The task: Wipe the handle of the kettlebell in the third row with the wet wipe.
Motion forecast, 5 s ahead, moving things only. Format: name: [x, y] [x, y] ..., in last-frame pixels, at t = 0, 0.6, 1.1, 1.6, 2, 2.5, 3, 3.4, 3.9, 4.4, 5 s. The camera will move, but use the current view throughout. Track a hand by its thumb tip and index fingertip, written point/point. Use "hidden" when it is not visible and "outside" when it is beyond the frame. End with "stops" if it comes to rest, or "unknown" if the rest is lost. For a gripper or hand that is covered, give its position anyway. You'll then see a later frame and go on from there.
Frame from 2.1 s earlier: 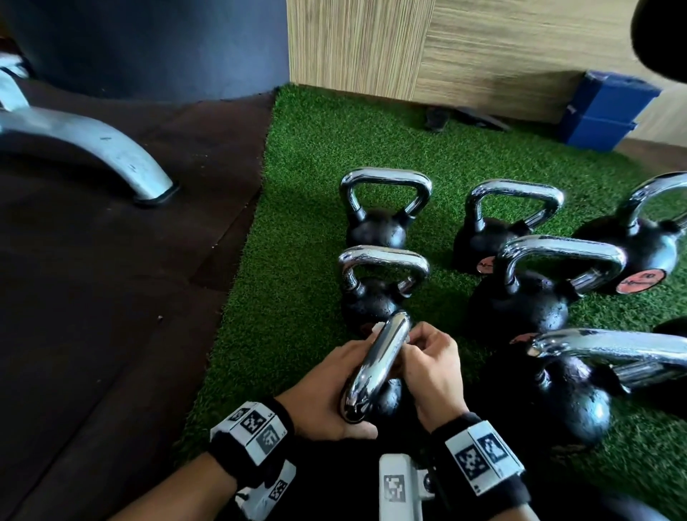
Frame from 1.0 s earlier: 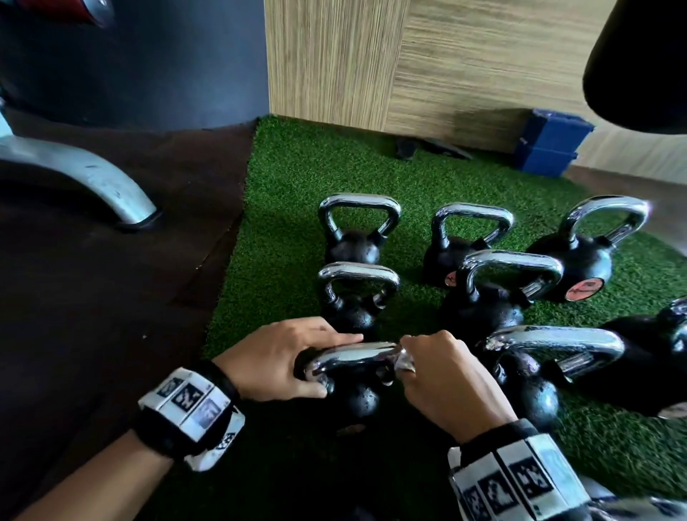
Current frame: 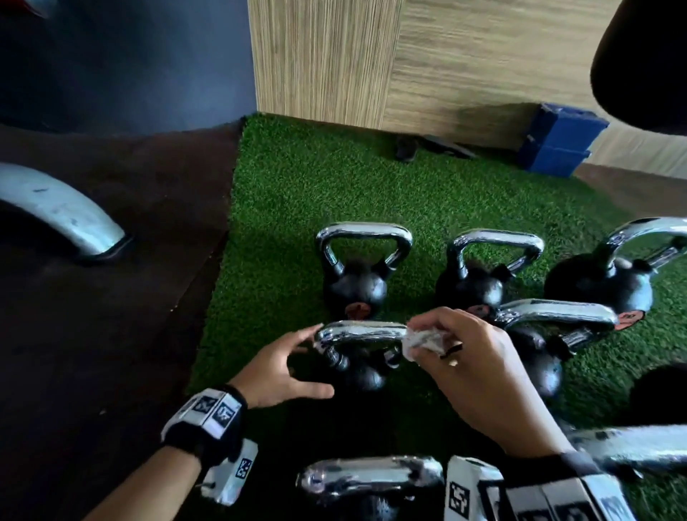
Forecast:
white wet wipe: [424, 343] [387, 328] [422, 335] [414, 363] [439, 334] [379, 293] [380, 318] [361, 325] [331, 329] [322, 363] [352, 316]
small black kettlebell with chrome handle: [361, 356] [356, 360] [361, 362] [362, 363] [364, 365] [366, 343] [366, 343] [374, 344] [370, 349] [366, 353] [363, 341]
left hand: [331, 391]/[324, 326] [370, 391]/[367, 336] [367, 395]/[364, 345] [372, 398]/[368, 347] [320, 382]/[346, 344] [368, 286]/[375, 285] [379, 319]/[380, 298] [364, 323]/[366, 313] [322, 342]/[326, 324] [324, 371]/[324, 361] [352, 321]/[346, 313]
right hand: [411, 357]/[408, 333] [401, 333]/[375, 317] [413, 333]/[411, 330] [405, 373]/[407, 354] [435, 350]/[438, 330] [365, 306]/[391, 268] [424, 387]/[416, 348] [382, 381]/[388, 354] [383, 381]/[393, 359] [384, 380]/[394, 361] [403, 390]/[381, 389]

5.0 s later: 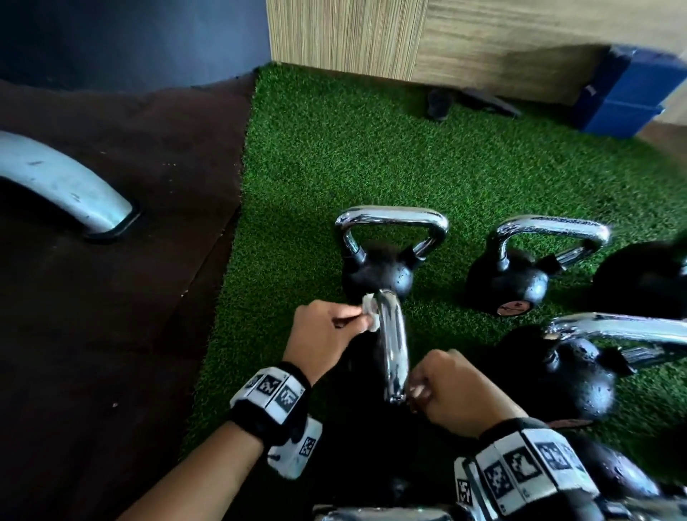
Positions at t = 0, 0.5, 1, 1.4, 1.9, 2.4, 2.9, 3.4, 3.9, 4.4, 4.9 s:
white wet wipe: [370, 312] [374, 304] [386, 320] [384, 374] [375, 391] [361, 318] [379, 296] [410, 322] [402, 306] [395, 291] [379, 323]
small black kettlebell with chrome handle: [383, 352] [388, 347] [391, 350] [391, 349] [386, 348] [387, 354] [387, 354] [387, 353] [382, 349] [377, 343] [368, 334]
left hand: [370, 318]/[363, 307] [373, 310]/[376, 299] [381, 326]/[383, 306] [385, 379]/[381, 368] [375, 405]/[381, 389] [351, 330]/[356, 316] [362, 294]/[371, 291] [404, 436]/[371, 307] [398, 391]/[384, 303] [396, 393]/[374, 297] [385, 384]/[383, 317]
right hand: [424, 398]/[401, 397] [375, 363]/[381, 363] [374, 363]/[379, 361] [380, 361]/[380, 361] [370, 365]/[382, 361] [407, 302]/[406, 285] [373, 309]/[377, 283] [407, 319]/[411, 313] [390, 314]/[387, 308] [396, 298]/[395, 280] [373, 335]/[379, 319]

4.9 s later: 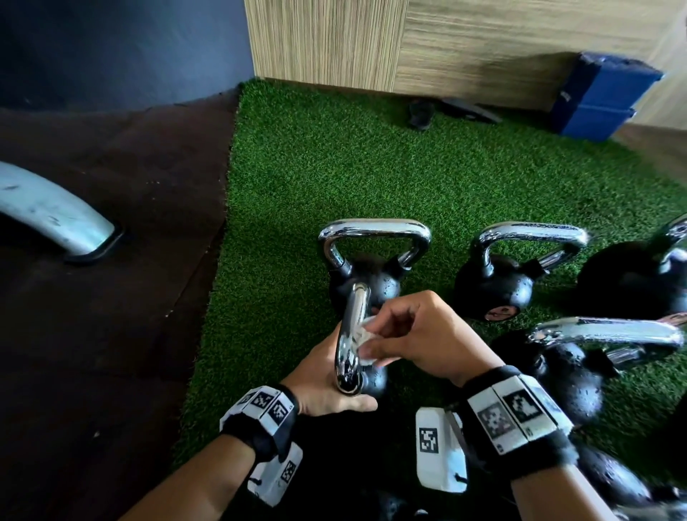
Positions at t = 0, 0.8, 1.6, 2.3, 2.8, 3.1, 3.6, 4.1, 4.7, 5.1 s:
white wet wipe: [365, 341] [357, 368] [335, 370] [355, 325] [391, 319] [365, 325] [394, 333] [430, 362] [481, 307] [505, 223]
small black kettlebell with chrome handle: [357, 349] [350, 341] [362, 358] [366, 362] [367, 363] [370, 364] [368, 369] [377, 371] [372, 365] [372, 365]
left hand: [376, 400]/[372, 331] [368, 395]/[370, 347] [375, 415]/[375, 322] [375, 419]/[376, 327] [375, 418]/[372, 318] [375, 419]/[369, 321] [385, 435]/[363, 321] [358, 387]/[358, 341] [322, 331]/[312, 286] [363, 291]/[341, 273]
right hand: [358, 353]/[365, 335] [357, 381]/[355, 363] [360, 380]/[349, 372] [368, 356]/[372, 340] [378, 320]/[394, 326] [380, 325]/[385, 328] [382, 336]/[361, 291] [419, 363]/[426, 364] [468, 325]/[462, 302] [492, 239]/[493, 210]

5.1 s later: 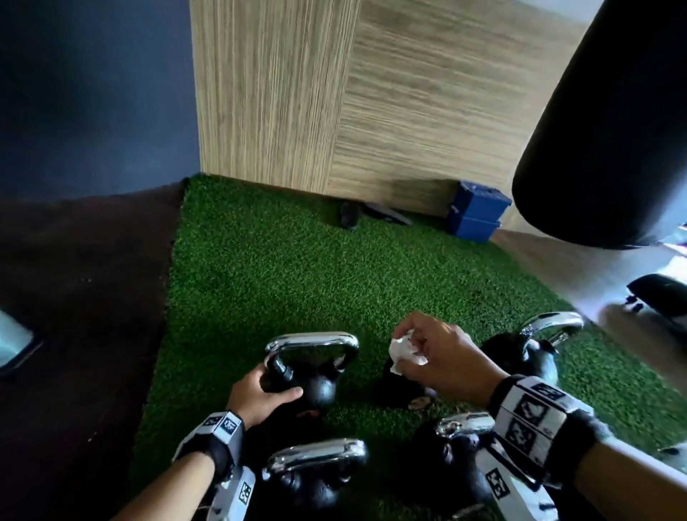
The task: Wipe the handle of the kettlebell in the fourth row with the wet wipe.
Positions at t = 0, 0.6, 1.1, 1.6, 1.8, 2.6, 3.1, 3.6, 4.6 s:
white wet wipe: [406, 351] [334, 329] [323, 332] [350, 334] [356, 337] [353, 369] [323, 314] [313, 325] [266, 349]
left hand: [303, 395]/[283, 376] [294, 393]/[282, 367] [309, 389]/[299, 360] [305, 390]/[296, 358] [306, 388]/[298, 354] [307, 394]/[297, 363] [295, 287]/[296, 284] [314, 316]/[318, 305] [267, 347]/[268, 334]
right hand: [398, 363]/[398, 341] [333, 330]/[325, 322] [328, 331]/[326, 330] [352, 331]/[350, 334] [354, 337]/[353, 331] [351, 372]/[351, 362] [328, 325]/[333, 302] [321, 327]/[329, 288] [324, 381]/[327, 363]

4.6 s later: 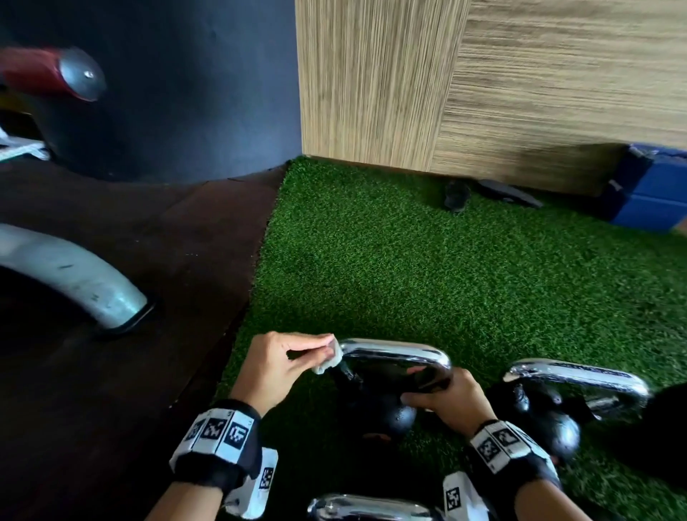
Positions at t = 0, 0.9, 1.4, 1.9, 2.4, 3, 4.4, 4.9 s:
white wet wipe: [328, 356] [329, 390] [361, 351] [372, 354] [376, 326] [374, 360] [361, 347] [392, 315]
left hand: [330, 354]/[333, 337] [336, 386]/[336, 371] [368, 341]/[362, 333] [381, 343]/[380, 333] [388, 318]/[386, 309] [387, 349]/[385, 343] [360, 340]/[362, 329] [373, 308]/[382, 309]
right hand: [401, 404]/[408, 381] [400, 408]/[411, 388] [420, 436]/[413, 421] [377, 399]/[383, 367] [376, 395]/[382, 367] [379, 399]/[392, 369] [398, 341]/[397, 321] [392, 320]/[393, 318]

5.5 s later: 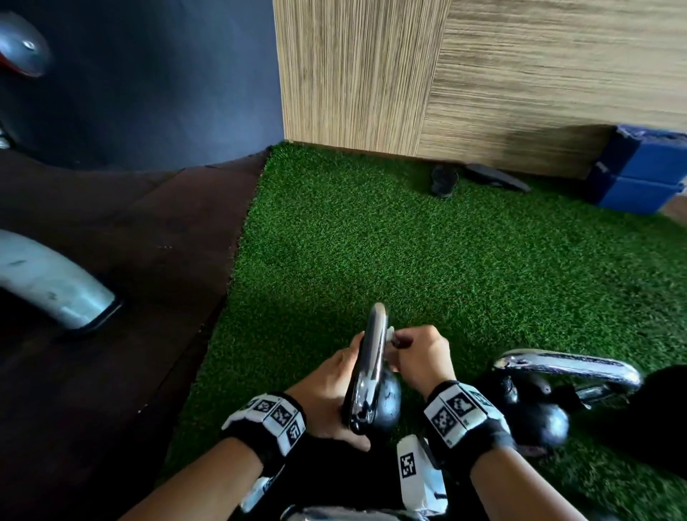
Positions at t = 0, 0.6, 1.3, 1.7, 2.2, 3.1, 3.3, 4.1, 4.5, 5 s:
white wet wipe: [390, 335] [383, 303] [348, 334] [342, 366] [359, 386] [369, 389] [381, 348] [396, 326] [393, 341] [398, 320]
small black kettlebell with chrome handle: [371, 376] [367, 370] [355, 366] [353, 361] [360, 363] [366, 374] stops
left hand: [372, 451]/[374, 331] [365, 435]/[368, 339] [355, 417]/[364, 370] [353, 411]/[365, 363] [358, 425]/[366, 377] [351, 442]/[369, 355] [354, 442]/[372, 343] [355, 444]/[370, 339] [349, 445]/[374, 341] [381, 419]/[383, 326]
right hand: [386, 344]/[385, 354] [391, 312]/[380, 298] [347, 340]/[348, 328] [339, 377]/[352, 364] [364, 382]/[345, 385] [360, 395]/[346, 374] [366, 375]/[355, 358] [379, 331]/[389, 337] [377, 343]/[384, 353] [391, 324]/[372, 291]

